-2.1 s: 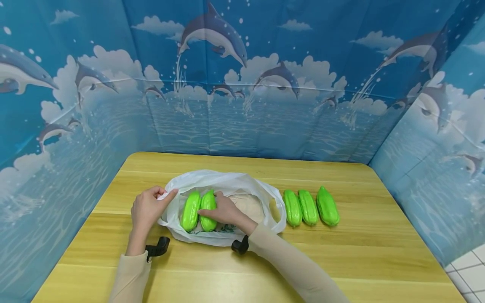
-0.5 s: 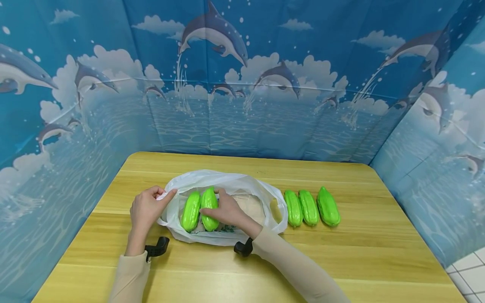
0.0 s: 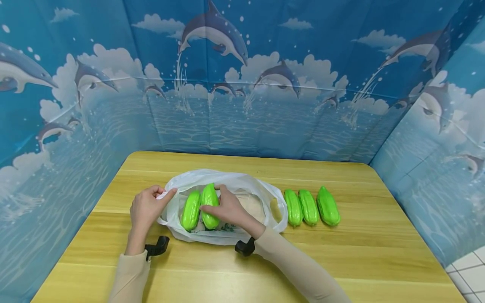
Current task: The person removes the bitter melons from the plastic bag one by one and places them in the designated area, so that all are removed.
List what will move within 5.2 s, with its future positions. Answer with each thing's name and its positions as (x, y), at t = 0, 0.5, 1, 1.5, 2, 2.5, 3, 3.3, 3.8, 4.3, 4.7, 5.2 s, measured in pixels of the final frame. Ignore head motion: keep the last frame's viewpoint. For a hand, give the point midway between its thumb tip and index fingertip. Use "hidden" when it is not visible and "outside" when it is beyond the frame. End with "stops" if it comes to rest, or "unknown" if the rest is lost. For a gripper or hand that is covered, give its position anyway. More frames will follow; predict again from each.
green bitter melon: (210, 206) (211, 205) (215, 203) (220, 200) (226, 197) (232, 194) (238, 193) (242, 191) (250, 188) (257, 185) (262, 183) (269, 181)
right hand: (215, 196) (216, 195) (221, 193) (225, 190) (232, 186) (238, 183) (243, 182) (248, 181) (257, 178) (264, 176) (270, 174) (278, 172)

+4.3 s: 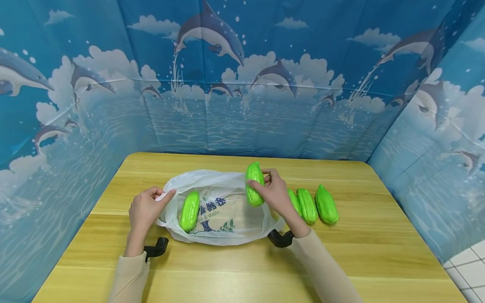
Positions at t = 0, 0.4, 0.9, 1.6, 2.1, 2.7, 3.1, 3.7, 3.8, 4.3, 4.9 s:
green bitter melon: (255, 184) (260, 182) (267, 180) (278, 179) (284, 179) (292, 178) (298, 178) (307, 178) (309, 178) (317, 179) (326, 181)
right hand: (262, 176) (268, 174) (275, 171) (287, 170) (293, 170) (302, 169) (308, 169) (317, 169) (319, 169) (326, 170) (336, 173)

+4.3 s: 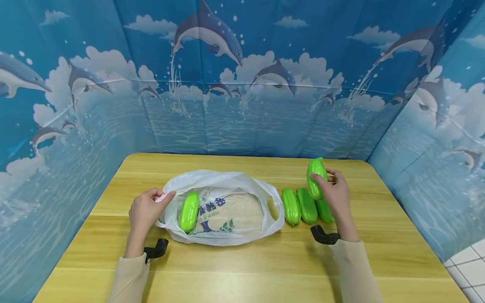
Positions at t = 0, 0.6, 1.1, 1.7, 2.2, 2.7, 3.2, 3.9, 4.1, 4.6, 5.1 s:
green bitter melon: (317, 178) (326, 181) (332, 184) (336, 188) (340, 190) (342, 193) (341, 196) (340, 199) stops
right hand: (326, 170) (335, 172) (341, 175) (346, 181) (349, 184) (350, 188) (352, 190) (351, 193) stops

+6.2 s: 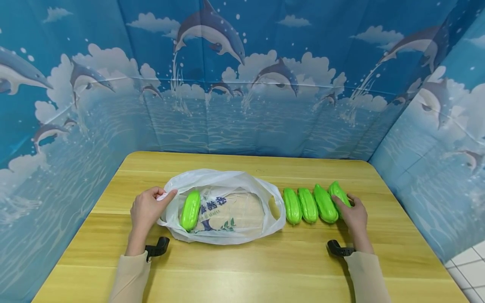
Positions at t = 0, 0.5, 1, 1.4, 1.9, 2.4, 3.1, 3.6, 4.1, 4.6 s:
right hand: (351, 195) (353, 192) (356, 185) (354, 179) (342, 173) (327, 169) (300, 169) (283, 172) (268, 174) (255, 176)

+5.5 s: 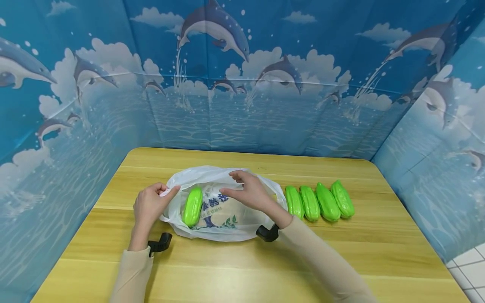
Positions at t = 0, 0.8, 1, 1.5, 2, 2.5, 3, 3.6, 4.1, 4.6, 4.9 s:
right hand: (233, 182) (215, 195) (210, 198) (204, 200) (202, 199) (203, 199) (202, 197) (200, 198) (202, 197) stops

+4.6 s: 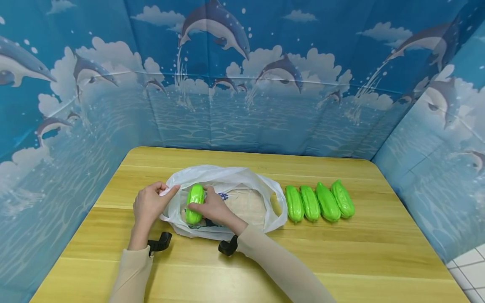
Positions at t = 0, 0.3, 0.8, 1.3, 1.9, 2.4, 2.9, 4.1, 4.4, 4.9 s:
green bitter melon: (195, 205) (196, 203) (198, 202) (201, 201) (205, 200) (209, 198) (213, 196) (227, 189) (232, 187) (239, 186)
right hand: (203, 196) (204, 194) (207, 193) (210, 193) (215, 191) (219, 190) (224, 188) (237, 182) (242, 181) (250, 179)

